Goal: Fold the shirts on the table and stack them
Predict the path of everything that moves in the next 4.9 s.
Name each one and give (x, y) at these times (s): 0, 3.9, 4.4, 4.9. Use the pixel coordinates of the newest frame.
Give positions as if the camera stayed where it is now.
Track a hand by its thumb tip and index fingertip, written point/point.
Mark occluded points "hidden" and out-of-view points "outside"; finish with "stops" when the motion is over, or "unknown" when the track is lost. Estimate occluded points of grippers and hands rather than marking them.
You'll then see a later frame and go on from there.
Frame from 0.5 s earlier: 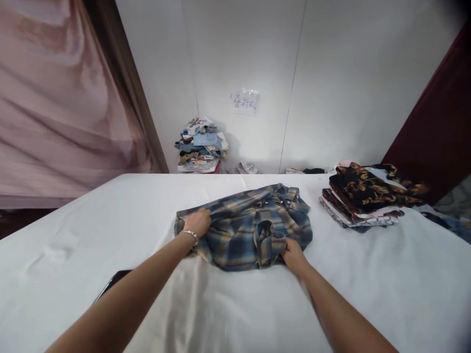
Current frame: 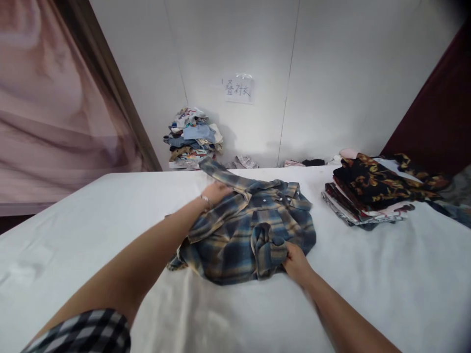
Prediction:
blue and tan plaid shirt: (247, 230) (218, 215) (231, 231) (235, 233)
left hand: (231, 202)/(225, 202) (165, 236)/(157, 234) (156, 259)/(158, 256) (157, 252)/(159, 248)
right hand: (279, 255)/(274, 257) (293, 212)/(291, 206) (322, 227)/(327, 233) (339, 239)/(343, 247)

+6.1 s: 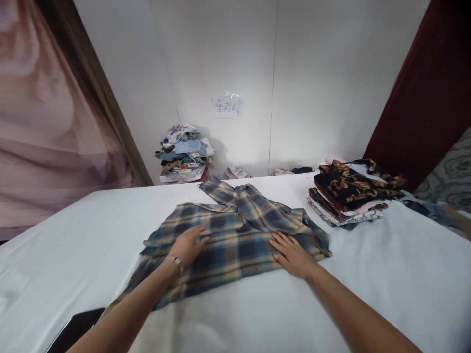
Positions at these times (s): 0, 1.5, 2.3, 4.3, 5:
left hand: (206, 236)/(206, 230) (228, 279)/(229, 284) (168, 257)/(177, 252) (153, 290)/(175, 274) (146, 300)/(172, 284)
right hand: (274, 256)/(268, 242) (292, 233)/(289, 233) (300, 238)/(296, 240) (309, 252)/(295, 245) (305, 262)/(291, 257)

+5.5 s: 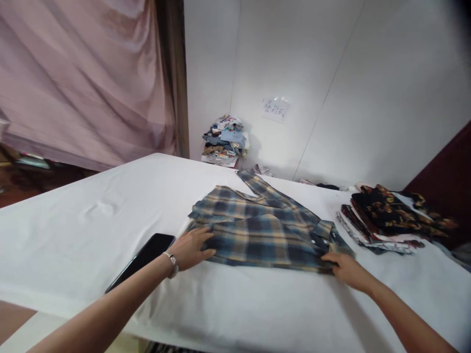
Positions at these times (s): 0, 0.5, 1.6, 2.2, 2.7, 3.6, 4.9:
blue and tan plaid shirt: (261, 231) (252, 234) (250, 238) (254, 230) (256, 235) (257, 239) (253, 236)
left hand: (211, 247)/(216, 234) (227, 231)/(224, 219) (230, 205)/(231, 202) (222, 187)/(222, 190) (212, 219)/(220, 221) (196, 224)/(200, 227) (284, 309)/(266, 308)
right hand: (332, 266)/(316, 258) (279, 192)/(278, 196) (285, 200)/(286, 206) (314, 151)/(313, 151) (359, 239)/(362, 242) (390, 275)/(384, 271) (319, 243)/(309, 238)

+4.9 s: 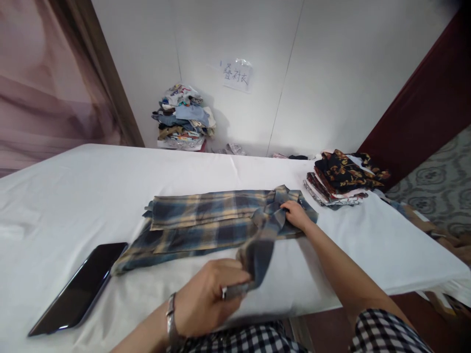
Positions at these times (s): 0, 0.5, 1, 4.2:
blue and tan plaid shirt: (221, 224) (224, 218) (227, 224) (232, 223)
left hand: (246, 294)/(226, 301) (221, 236)/(222, 241) (175, 202)/(176, 205) (163, 201)/(158, 203)
right hand: (288, 214)/(279, 211) (289, 205)/(286, 202) (275, 191)/(274, 190) (248, 210)/(249, 200)

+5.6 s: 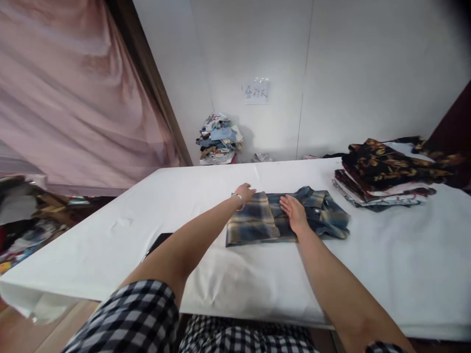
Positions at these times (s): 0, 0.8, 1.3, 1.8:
blue and tan plaid shirt: (281, 219) (252, 222) (258, 221) (266, 218)
right hand: (288, 196)/(283, 194) (263, 220)/(262, 213) (217, 216)/(220, 193) (243, 202)/(233, 205)

